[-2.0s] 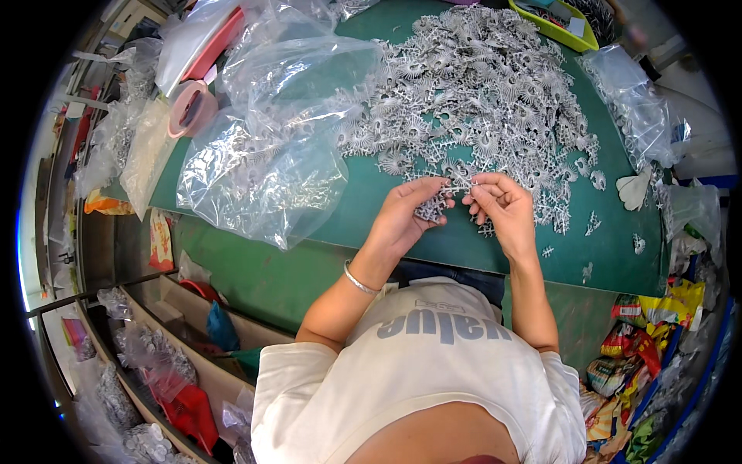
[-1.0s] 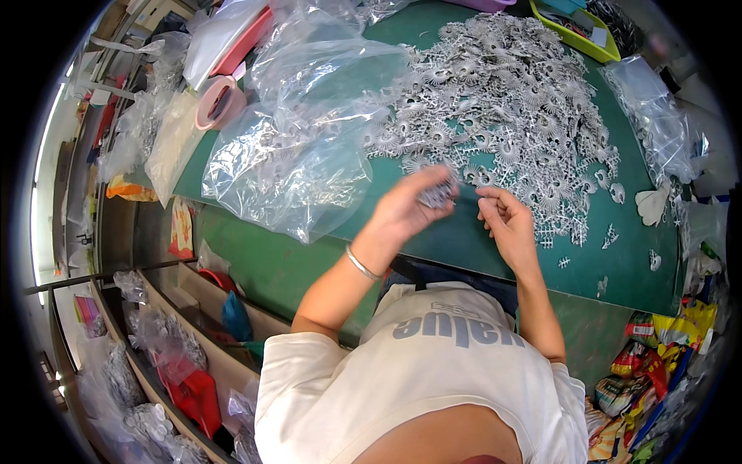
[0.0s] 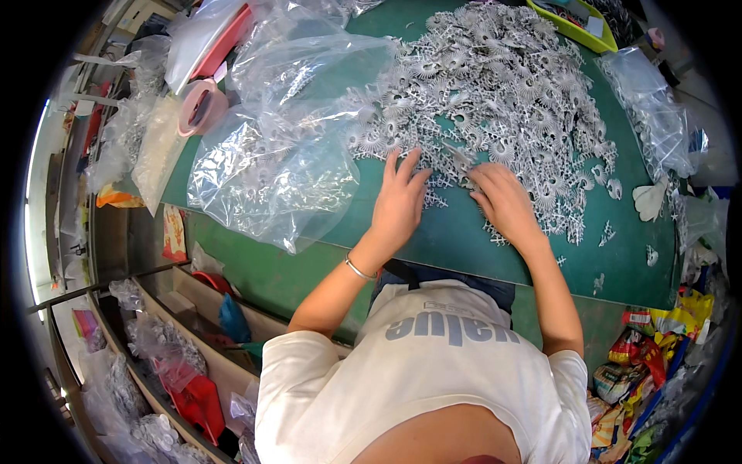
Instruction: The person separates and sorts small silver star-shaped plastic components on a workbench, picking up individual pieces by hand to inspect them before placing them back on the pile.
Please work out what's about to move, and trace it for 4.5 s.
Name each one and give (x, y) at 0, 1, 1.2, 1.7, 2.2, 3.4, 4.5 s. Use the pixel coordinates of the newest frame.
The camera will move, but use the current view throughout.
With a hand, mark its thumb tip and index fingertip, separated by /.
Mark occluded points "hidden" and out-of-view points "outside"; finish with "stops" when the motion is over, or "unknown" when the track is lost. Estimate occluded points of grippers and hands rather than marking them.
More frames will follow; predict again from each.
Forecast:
small silver branched plastic piece: hidden hidden hidden (477, 205) (499, 227) (496, 244) (499, 241)
left hand: (424, 190)/(432, 171) (490, 241)/(496, 220) (483, 235)/(488, 218) (473, 219)/(474, 196) (483, 236)/(491, 213) (487, 252)/(492, 235) (490, 254)/(494, 228)
right hand: (476, 195)/(474, 174) (527, 242)/(534, 235) (515, 250)/(523, 244) (514, 249)/(523, 242) (502, 236)/(505, 222) (515, 234)/(508, 234) (507, 251)/(504, 246)

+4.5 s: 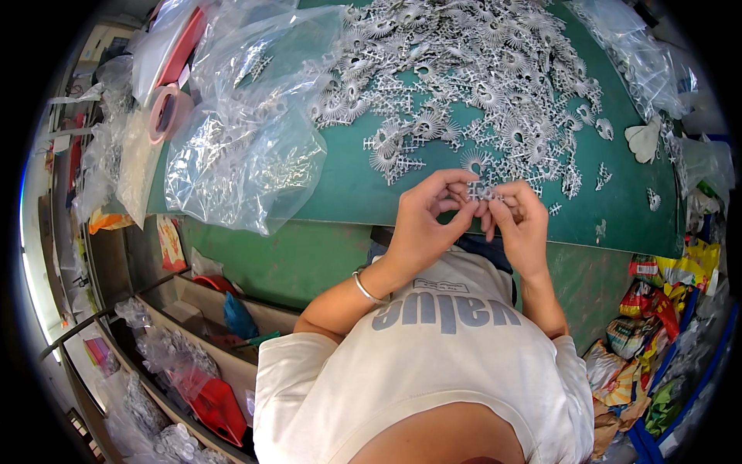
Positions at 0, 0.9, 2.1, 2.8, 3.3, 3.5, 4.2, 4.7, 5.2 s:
small silver branched plastic piece: (481, 191) (483, 189) (494, 184) (487, 195) (489, 190) (482, 193) (477, 188) (468, 181) (475, 188)
left hand: (473, 206)/(473, 177) (464, 191)/(467, 182) (470, 187)/(473, 168) (469, 206)/(471, 193) (468, 196)/(471, 192) (468, 197)/(470, 196) (467, 181)/(464, 180) (468, 198)/(446, 178) (463, 198)/(468, 178)
right hand: (492, 201)/(488, 196) (499, 189)/(497, 181) (505, 192)/(507, 184) (508, 198)/(493, 190) (495, 200)/(496, 184) (490, 198)/(495, 184) (490, 193)/(492, 180) (479, 189)/(482, 181) (481, 185)/(490, 198)

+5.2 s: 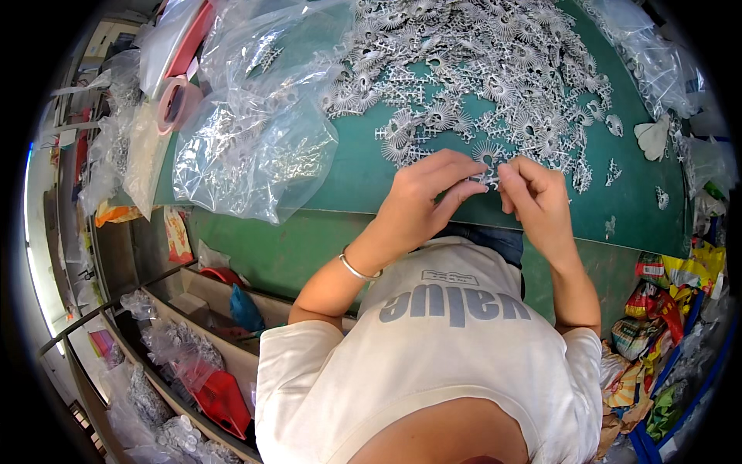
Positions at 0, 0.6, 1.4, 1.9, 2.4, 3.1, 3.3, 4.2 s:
small silver branched plastic piece: (488, 179) (462, 166) hidden hidden hidden hidden hidden hidden
small silver branched plastic piece: hidden hidden hidden hidden (517, 124) (466, 187) (495, 168) hidden
left hand: (476, 188)/(481, 168) (450, 151)/(464, 149) (465, 145)/(469, 133) (411, 102)/(418, 100) (444, 135)/(450, 125) (463, 149)/(482, 142) (509, 169)/(506, 130) (441, 145)/(449, 131)
right hand: (494, 176)/(503, 189) (509, 158)/(506, 177) (498, 167)/(502, 150) (502, 142)/(505, 127) (521, 124)/(514, 118) (494, 165)/(491, 147) (501, 158)/(487, 137) (502, 148)/(491, 150)

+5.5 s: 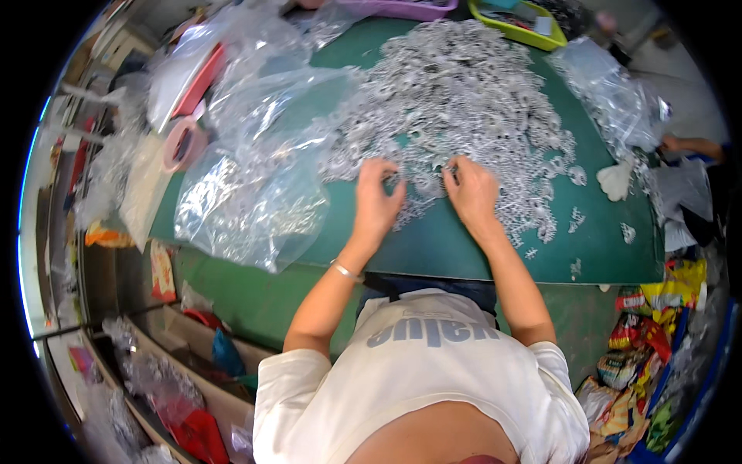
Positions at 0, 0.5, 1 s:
left hand: (402, 184)/(395, 170) (422, 184)/(423, 168) (467, 198)/(468, 183)
right hand: (446, 172)/(453, 168) (469, 192)/(470, 183) (480, 200)/(474, 198)

